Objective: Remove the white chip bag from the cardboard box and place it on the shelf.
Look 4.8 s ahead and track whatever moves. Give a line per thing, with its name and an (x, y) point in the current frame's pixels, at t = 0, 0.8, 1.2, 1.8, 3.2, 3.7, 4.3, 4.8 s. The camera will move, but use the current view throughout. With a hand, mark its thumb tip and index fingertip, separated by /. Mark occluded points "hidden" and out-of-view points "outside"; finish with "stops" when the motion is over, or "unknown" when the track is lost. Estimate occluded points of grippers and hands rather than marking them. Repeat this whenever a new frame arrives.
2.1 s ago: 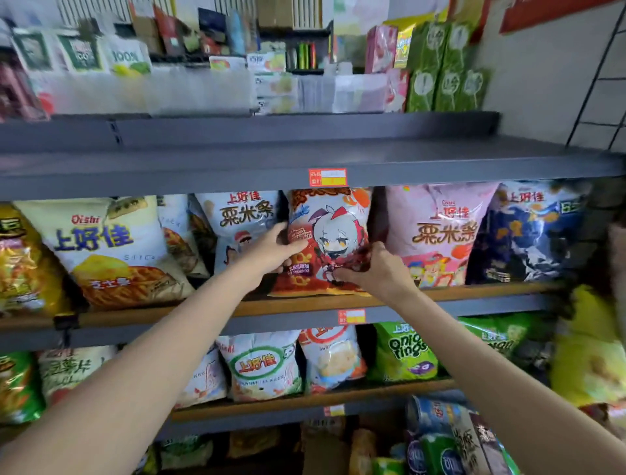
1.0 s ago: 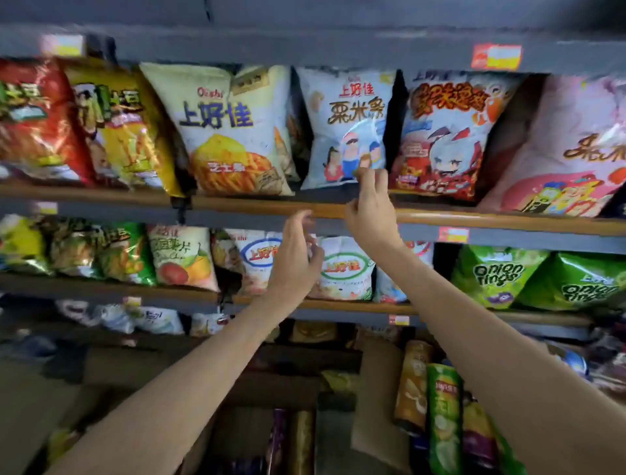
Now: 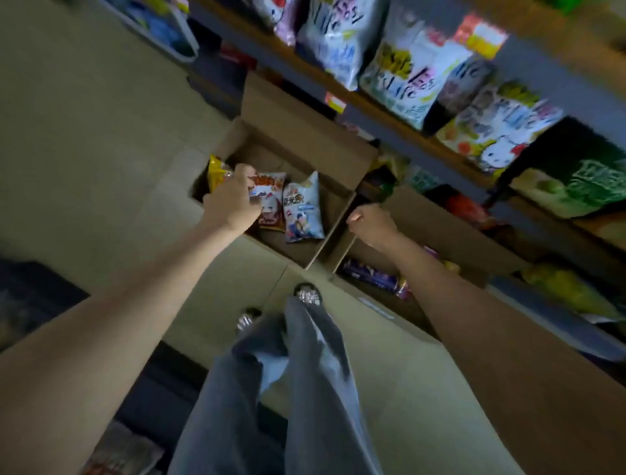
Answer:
bluish white chip bag: (303, 209) (292, 217) (262, 101) hidden hidden hidden hidden hidden
left hand: (256, 198)/(251, 173) (241, 187)/(244, 176) (201, 17)/(209, 11) unknown
right hand: (352, 224)/(351, 227) (295, 192)/(302, 193) (254, 41)/(298, 29) unknown

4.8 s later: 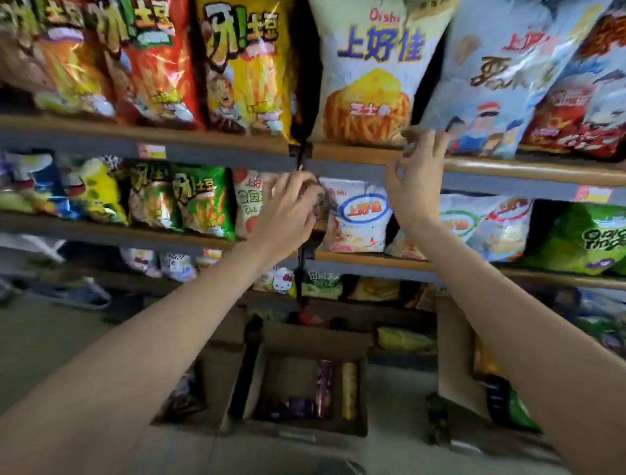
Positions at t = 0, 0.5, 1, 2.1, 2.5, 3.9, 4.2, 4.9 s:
yellow chip bag: (113, 396) (113, 396) (113, 396) outside outside outside outside outside
left hand: (305, 208)/(312, 197) (42, 382)/(31, 388) (40, 385)/(47, 378) outside outside outside outside outside
right hand: (399, 161)/(405, 140) (164, 342)/(173, 330) (130, 375)/(136, 370) (0, 284)/(4, 284) outside outside outside outside

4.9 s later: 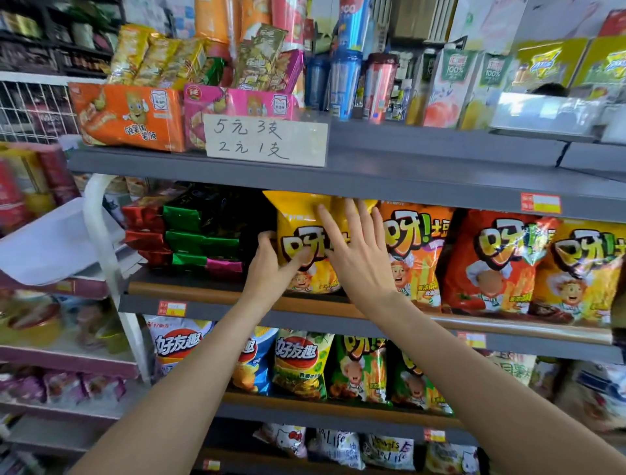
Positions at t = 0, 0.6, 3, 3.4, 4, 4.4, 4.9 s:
yellow chip bag: (313, 242) (315, 238) hidden outside stops
left hand: (312, 247)/(280, 232) (295, 238)/(271, 230) unknown
right hand: (328, 253)/(328, 204) (310, 256)/(312, 203) outside/(445, 468) outside outside outside outside

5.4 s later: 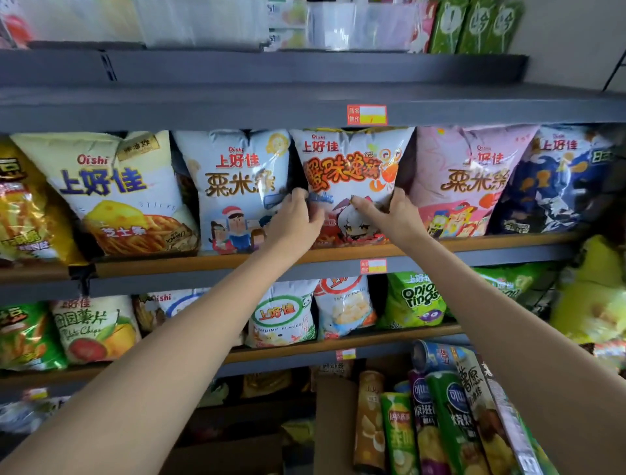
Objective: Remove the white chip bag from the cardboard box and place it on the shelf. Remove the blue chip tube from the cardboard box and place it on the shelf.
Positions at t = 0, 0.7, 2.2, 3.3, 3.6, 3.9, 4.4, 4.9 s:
red and white cartoon chip bag: (349, 185) hidden hidden (349, 202) stops
blue chip tube: outside outside outside outside outside outside (535, 15) (535, 16)
left hand: (322, 204)/(307, 198) (79, 441)/(84, 413) outside outside outside (425, 31)/(427, 30) (467, 68)/(469, 78) (454, 73)/(454, 84)
right hand: (353, 200)/(381, 201) (157, 420)/(168, 391) outside/(18, 462) outside (292, 71)/(329, 46) (470, 36)/(501, 22) (502, 57)/(534, 47) (499, 66)/(533, 51)

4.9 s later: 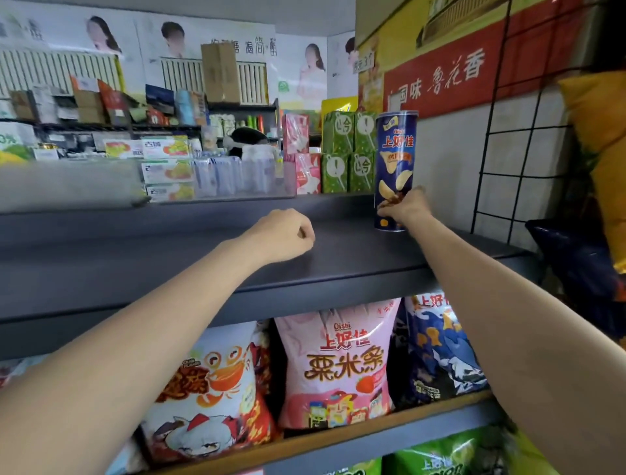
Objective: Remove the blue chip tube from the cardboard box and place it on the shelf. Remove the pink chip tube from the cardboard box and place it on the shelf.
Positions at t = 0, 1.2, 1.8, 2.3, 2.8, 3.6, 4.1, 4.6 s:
pink chip tube: outside outside outside outside outside (408, 174) (359, 171) (361, 186)
left hand: (309, 237)/(315, 244) outside outside outside outside (298, 286)/(306, 261) (269, 260)/(280, 259) outside
right hand: (372, 213)/(402, 198) outside outside outside outside (379, 190)/(414, 179) (341, 189)/(385, 171) (164, 440)/(176, 407)

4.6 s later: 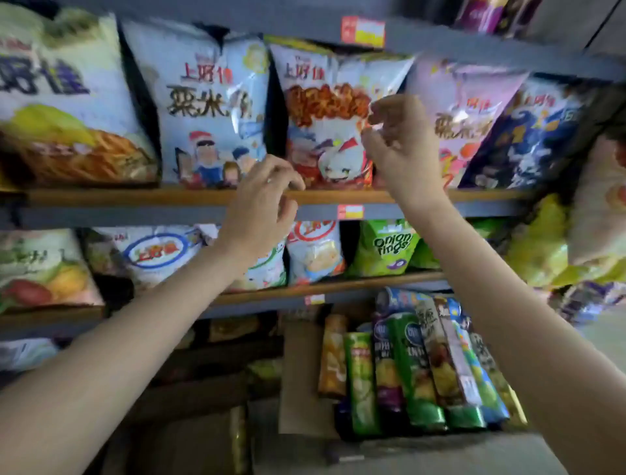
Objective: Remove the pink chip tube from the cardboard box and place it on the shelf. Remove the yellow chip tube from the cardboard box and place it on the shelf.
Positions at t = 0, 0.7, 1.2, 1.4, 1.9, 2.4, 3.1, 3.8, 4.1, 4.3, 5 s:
pink chip tube: (479, 15) (479, 15) (479, 15) (479, 15) (479, 15) (479, 15) (479, 15) outside outside outside hidden
yellow chip tube: (238, 439) (238, 439) (208, 470) (166, 456) (143, 329) (383, 78) outside outside outside outside hidden
left hand: (289, 192)/(298, 189) outside outside outside/(156, 464) (59, 438)/(135, 365) (398, 145)/(385, 91) outside (451, 4)/outside (444, 3)/outside (440, 4)/outside (431, 265)/(436, 248)
right hand: (368, 126)/(373, 108) outside/(220, 465) outside/(215, 445) (147, 461)/(180, 429) (87, 360)/(119, 312) (389, 28)/(400, 16) outside (490, 4)/outside (454, 13)/(486, 8) (448, 15)/(479, 11) (456, 284)/(452, 279)

